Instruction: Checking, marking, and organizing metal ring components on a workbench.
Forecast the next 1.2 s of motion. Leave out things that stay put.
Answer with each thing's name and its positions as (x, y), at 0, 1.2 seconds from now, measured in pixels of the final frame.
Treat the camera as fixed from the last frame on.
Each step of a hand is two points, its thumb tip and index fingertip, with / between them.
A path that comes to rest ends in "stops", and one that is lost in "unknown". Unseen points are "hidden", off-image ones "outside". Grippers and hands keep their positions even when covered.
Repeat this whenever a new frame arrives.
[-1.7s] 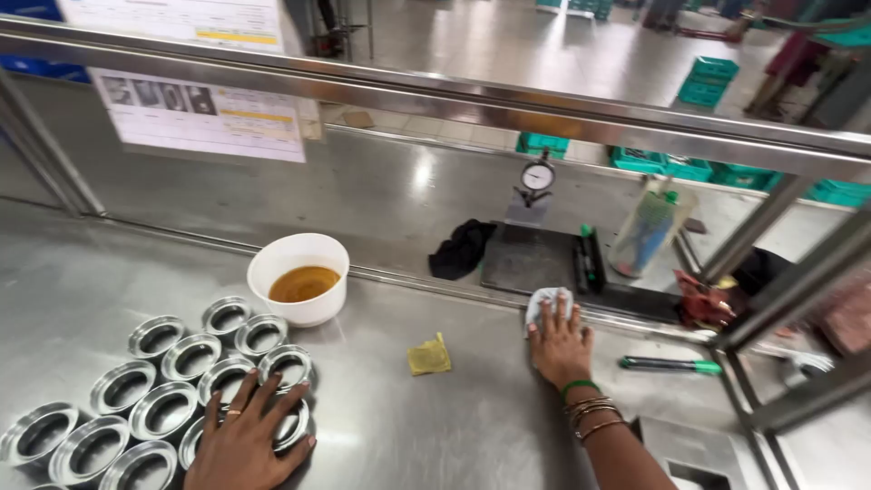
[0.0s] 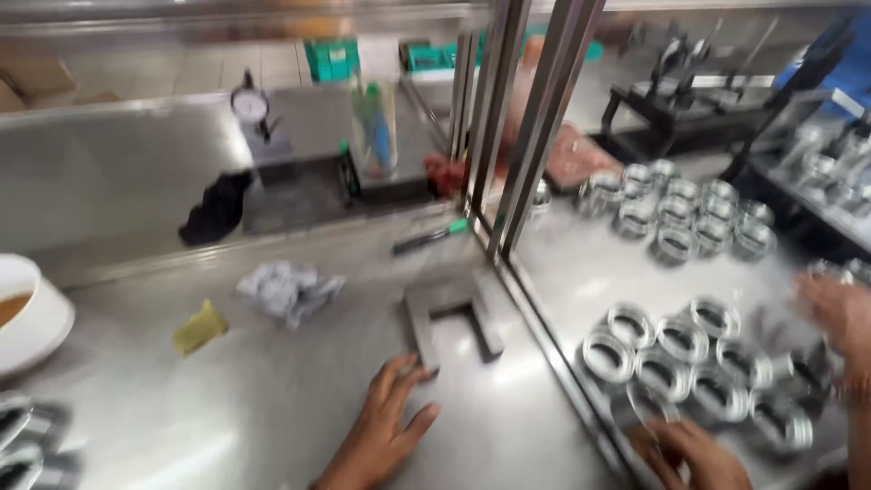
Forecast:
left hand: (433, 408)/(424, 375) (473, 447)/(449, 425)

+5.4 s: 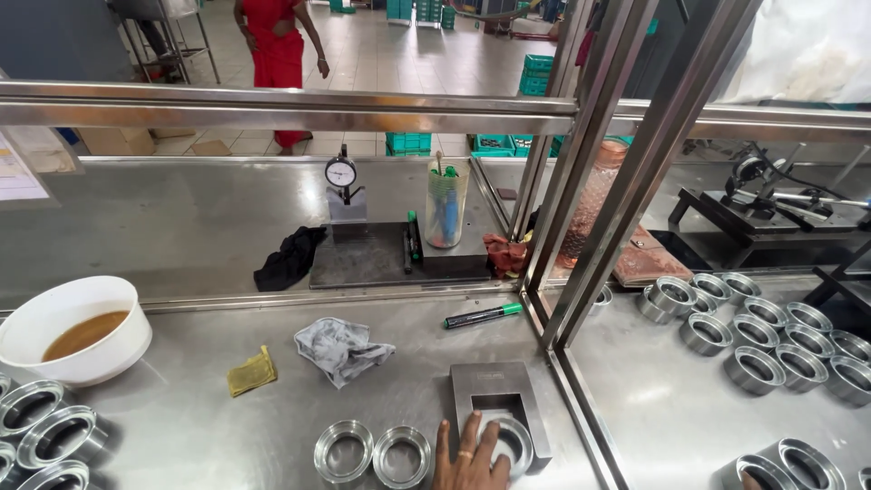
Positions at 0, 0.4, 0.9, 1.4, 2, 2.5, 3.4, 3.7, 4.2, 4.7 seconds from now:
steel ring: (504, 446) outside outside stops
steel ring: hidden (645, 473) (516, 462) outside (429, 463) stops
steel ring: hidden (811, 444) (811, 444) outside (517, 480) (518, 456) outside outside hidden hidden
steel ring: hidden hidden hidden hidden hidden hidden (519, 483) (518, 437) outside outside
steel ring: hidden hidden (817, 461) (817, 461) (817, 461) (817, 461) (815, 473) (780, 487) outside (559, 489)
left hand: (509, 473)/(497, 468) outside outside/(502, 479) outside outside/(508, 488) outside/(507, 473) outside/(503, 477) (524, 477)/(498, 439) outside outside/(508, 484)

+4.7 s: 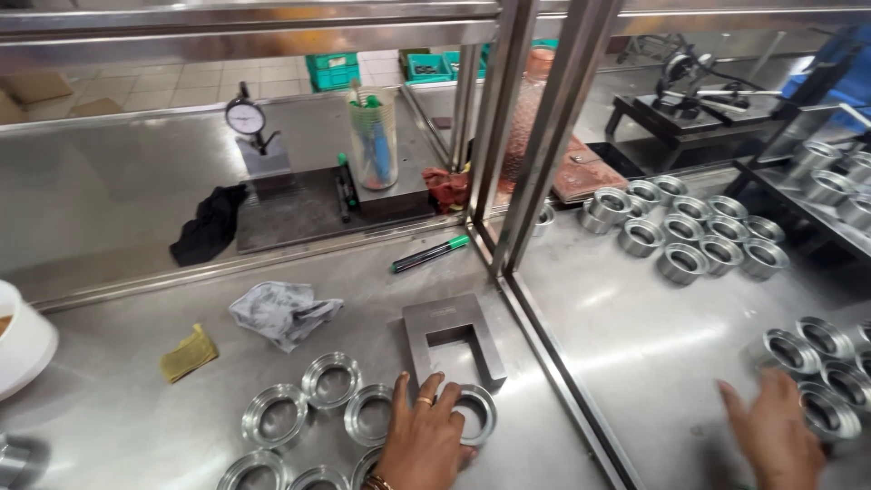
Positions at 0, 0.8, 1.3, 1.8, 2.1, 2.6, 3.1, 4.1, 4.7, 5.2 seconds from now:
steel ring: (467, 414) (424, 485) hidden hidden hidden hidden hidden hidden hidden hidden
steel ring: (784, 355) (498, 430) (471, 420) (460, 454) hidden hidden hidden hidden hidden hidden
steel ring: hidden hidden (702, 401) (643, 414) (508, 428) (460, 371) outside hidden hidden hidden
steel ring: hidden hidden hidden (645, 381) (645, 381) (618, 386) (502, 437) (450, 453) (388, 472) hidden
steel ring: hidden hidden hidden hidden hidden (680, 450) (680, 450) (572, 421) (450, 369) (466, 443)
steel ring: hidden hidden hidden (680, 385) (680, 385) (680, 385) (680, 385) (680, 385) (680, 385) (663, 399)
left hand: (475, 454)/(460, 417) outside (477, 456)/(462, 422) (472, 462)/(455, 442) (482, 463)/(474, 425) (471, 410)/(453, 396) outside outside/(438, 478) (422, 475)/(405, 450) (480, 479)/(459, 465)
right hand: (715, 390)/(764, 376) (515, 471)/(504, 448) (677, 413)/(708, 384) (684, 423)/(657, 387) (675, 416)/(636, 382) (607, 413)/(621, 397) (523, 473)/(514, 448) (580, 466)/(576, 445) (483, 404)/(468, 378) (646, 415)/(664, 404)

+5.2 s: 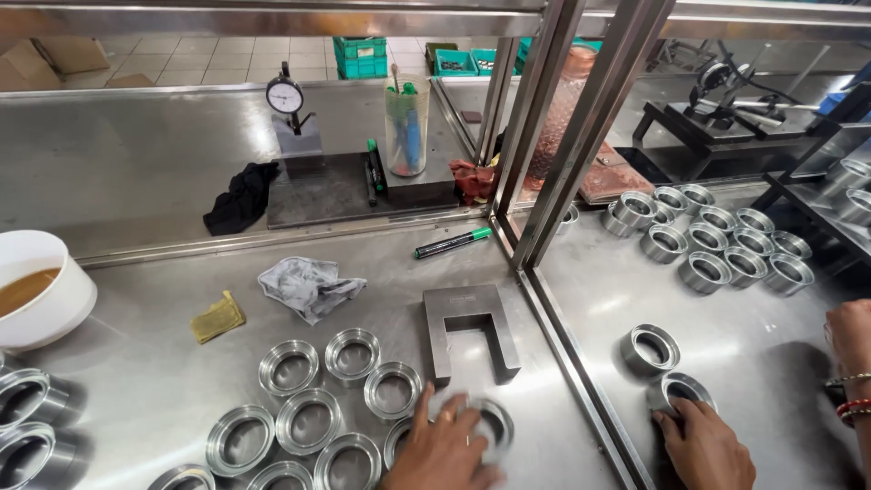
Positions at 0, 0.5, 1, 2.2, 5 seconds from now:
steel ring: (682, 396) (481, 391) (480, 375) hidden hidden
steel ring: (651, 350) (651, 350) (636, 363) (486, 442) hidden
left hand: (490, 463)/(470, 449) (475, 442)/(471, 409) (489, 428)/(472, 404) (482, 474)/(470, 469) (425, 353)/(407, 342)
right hand: (658, 416)/(676, 407) (520, 431)/(513, 406) (623, 384)/(634, 377) (662, 478)/(654, 458) unknown

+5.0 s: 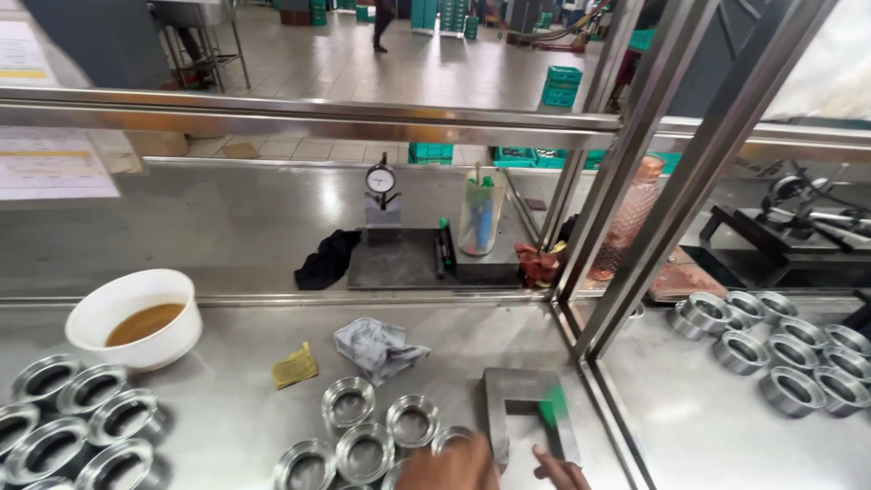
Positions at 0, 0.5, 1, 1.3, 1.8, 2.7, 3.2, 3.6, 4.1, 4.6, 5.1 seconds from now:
black and green marker: hidden hidden hidden outside outside outside outside outside outside (456, 480) (386, 456)
left hand: (485, 433)/(468, 419) outside outside outside outside outside outside outside outside outside outside

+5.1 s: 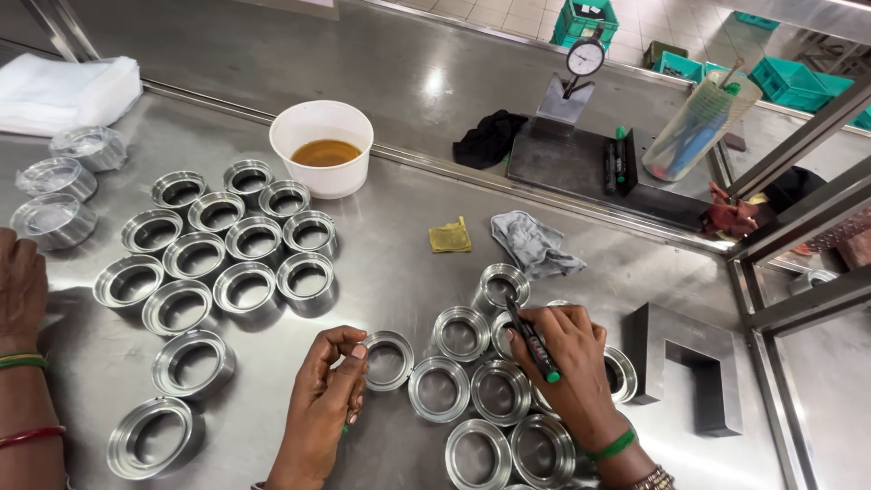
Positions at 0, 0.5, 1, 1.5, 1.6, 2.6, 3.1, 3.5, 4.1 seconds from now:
black and green marker: (532, 340) (627, 383) (653, 411) outside outside outside outside outside outside
green marker cap: (346, 427) (347, 428) (347, 429) (355, 424) (356, 425) (361, 432) (359, 434) (368, 441) (359, 438)
left hand: (361, 350)/(366, 342) (361, 352)/(366, 343) (362, 356)/(365, 347) (372, 357)/(376, 349) (373, 357)/(377, 350) (380, 360)/(384, 353) (378, 359)/(381, 352) (387, 363)/(391, 357) (380, 364)/(384, 357)
right hand: (509, 342)/(518, 322) (603, 373)/(612, 355) (625, 400)/(634, 384) outside outside outside outside outside outside

